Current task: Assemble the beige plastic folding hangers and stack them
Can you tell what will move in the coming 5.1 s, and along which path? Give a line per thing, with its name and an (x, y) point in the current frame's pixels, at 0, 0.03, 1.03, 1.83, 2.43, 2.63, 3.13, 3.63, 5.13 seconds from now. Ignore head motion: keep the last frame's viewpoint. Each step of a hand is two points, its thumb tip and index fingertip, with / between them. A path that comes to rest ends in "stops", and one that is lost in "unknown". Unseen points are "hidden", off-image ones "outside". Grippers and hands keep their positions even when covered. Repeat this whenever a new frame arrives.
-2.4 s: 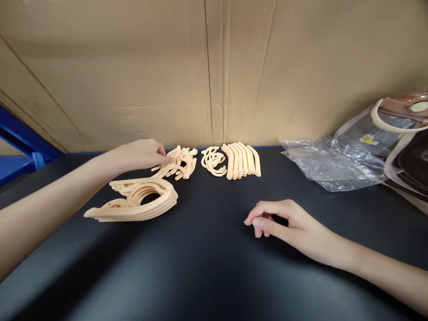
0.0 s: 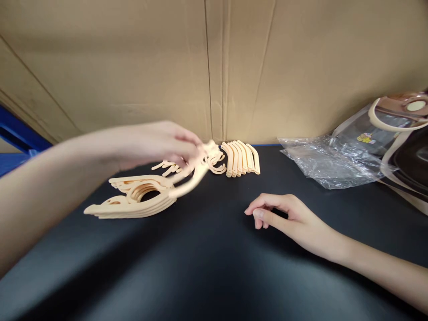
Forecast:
beige flat notched hanger extension: (195, 175) (197, 182) (221, 221) (224, 217) (224, 217) (224, 217) (224, 217) (224, 217) (235, 241)
beige flat notched hanger extension: (197, 182) (201, 196) (219, 233) (233, 228) (232, 227) (232, 227) (232, 227) (233, 229) (232, 258)
beige curved slotted hanger arm: hidden hidden hidden hidden hidden hidden hidden (259, 159) (236, 192)
beige curved slotted hanger arm: hidden hidden hidden hidden (257, 158) (261, 160) (262, 159) (263, 160) (235, 185)
left hand: (198, 154)/(199, 161) (206, 167)/(206, 172) (208, 236)/(217, 232) (213, 250)/(230, 241) (212, 248)/(229, 243) (213, 248)/(229, 241) (213, 248)/(229, 243) (213, 247)/(229, 241) (216, 257)/(233, 258)
right hand: (251, 210)/(246, 218) (252, 209)/(246, 216) (248, 225)/(250, 229) (259, 158)/(255, 157) (253, 153)/(249, 156) (254, 155)/(249, 160) (253, 155)/(256, 150) (247, 153)/(256, 146) (246, 195)/(231, 172)

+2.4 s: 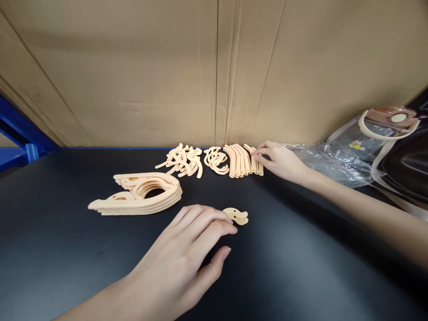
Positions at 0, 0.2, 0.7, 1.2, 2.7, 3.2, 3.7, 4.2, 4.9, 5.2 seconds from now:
beige flat notched hanger extension: (231, 212) (231, 212) (231, 212) (232, 213) (241, 237) (244, 255) (244, 256) (245, 256) (239, 238) (238, 237)
beige flat notched hanger extension: (241, 221) (241, 221) (241, 221) (241, 223) (240, 251) (242, 266) stops
beige curved slotted hanger arm: hidden hidden hidden (260, 162) (240, 191) (231, 203) (233, 204) (234, 206) (233, 207) (231, 210)
beige curved slotted hanger arm: (258, 160) (262, 163) (263, 162) (264, 163) (239, 184) (231, 197) stops
left hand: (220, 243)/(237, 237) (221, 243)/(237, 235) (221, 243)/(237, 237) (221, 242)/(237, 236) (223, 253)/(240, 254) (222, 242)/(231, 231) (212, 218)/(211, 220) (213, 214)/(209, 216) (209, 204)/(207, 206) (211, 206)/(209, 209)
right hand: (255, 156)/(250, 158) (255, 157)/(251, 162) (255, 157)/(257, 153) (249, 156)/(257, 149) (250, 193)/(236, 171) (235, 205)/(221, 188) (249, 269)/(247, 255) (250, 276)/(244, 254) (249, 245)/(239, 233) (247, 243)/(238, 231)

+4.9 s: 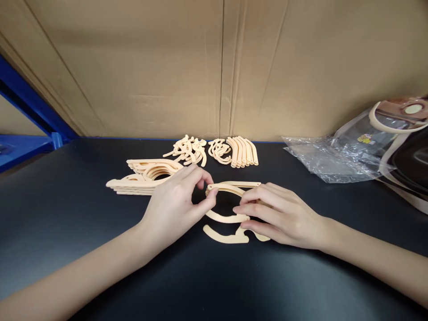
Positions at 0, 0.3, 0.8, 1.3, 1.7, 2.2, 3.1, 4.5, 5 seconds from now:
beige curved slotted hanger arm: (231, 189) (230, 191) (232, 200) (237, 196) (236, 194) (236, 194) (236, 194) (240, 194) (200, 235)
beige plastic hanger hook: hidden hidden hidden hidden (219, 161) (217, 159) (245, 204) (261, 167) (256, 174)
left hand: (210, 187)/(208, 189) (212, 189)/(210, 192) (214, 199)/(208, 203) (210, 201)/(202, 205) (209, 201)/(205, 197) (209, 187)/(204, 168) (226, 222)/(230, 217) (208, 193)/(203, 198) (216, 180)/(219, 189)
right hand: (245, 223)/(237, 213) (243, 222)/(236, 212) (240, 234)/(242, 226) (225, 157)/(229, 159) (220, 162)/(221, 165) (229, 162)/(229, 165) (259, 192)/(245, 191) (259, 178)/(257, 179) (255, 182)/(252, 184)

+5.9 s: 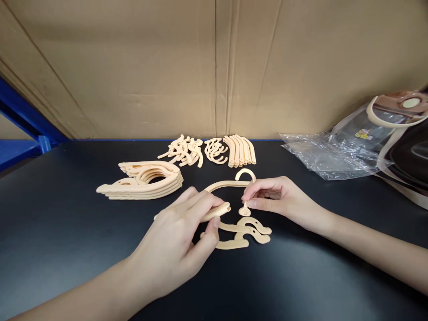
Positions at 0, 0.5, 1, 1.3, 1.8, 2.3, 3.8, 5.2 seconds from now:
beige curved slotted hanger arm: (211, 213) (223, 210) (229, 216) (232, 219) (232, 216) (230, 213) (182, 230) (185, 242)
beige curved slotted hanger arm: (229, 183) (229, 183) (229, 183) (229, 183) (229, 183) (229, 183) (241, 190) (243, 218)
beige plastic hanger hook: (252, 181) (255, 176) (254, 179) (253, 182) (257, 179) (257, 179) (203, 166) (222, 179)
left hand: (215, 213)/(225, 214) (221, 215)/(233, 209) (220, 216)/(241, 209) (214, 215)/(240, 213) (210, 214)/(237, 208) (211, 213)/(234, 205) (211, 186)/(215, 187) (224, 206)/(232, 206)
right hand: (246, 206)/(243, 204) (249, 199)/(245, 194) (248, 203)/(244, 200) (247, 208)/(242, 205) (245, 202)/(242, 203) (244, 201)/(241, 203) (251, 193)/(239, 186) (246, 225)/(254, 216)

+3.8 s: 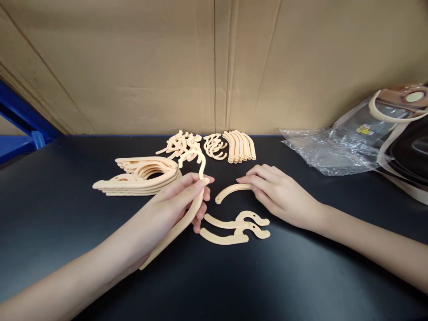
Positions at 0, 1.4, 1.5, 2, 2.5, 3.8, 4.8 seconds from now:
beige curved slotted hanger arm: (181, 226) (184, 239) (184, 237) (193, 228) (136, 219) (227, 206) (242, 205)
beige curved slotted hanger arm: (241, 186) (242, 214) (243, 214) (245, 211) (246, 217) (261, 156) (241, 177)
beige plastic hanger hook: (202, 161) (221, 175) (221, 175) (221, 174) (238, 187) hidden (239, 187)
left hand: (209, 181)/(214, 183) (223, 202)/(231, 201) (222, 202)/(229, 198) (224, 205)/(225, 223) (222, 223)/(212, 232) (219, 210)/(220, 202) (216, 209)/(230, 201)
right hand: (250, 189)/(239, 183) (246, 220)/(254, 212) (245, 219)/(253, 212) (245, 217)/(253, 214) (241, 226)/(250, 208) (260, 174)/(262, 175) (259, 181)/(243, 186)

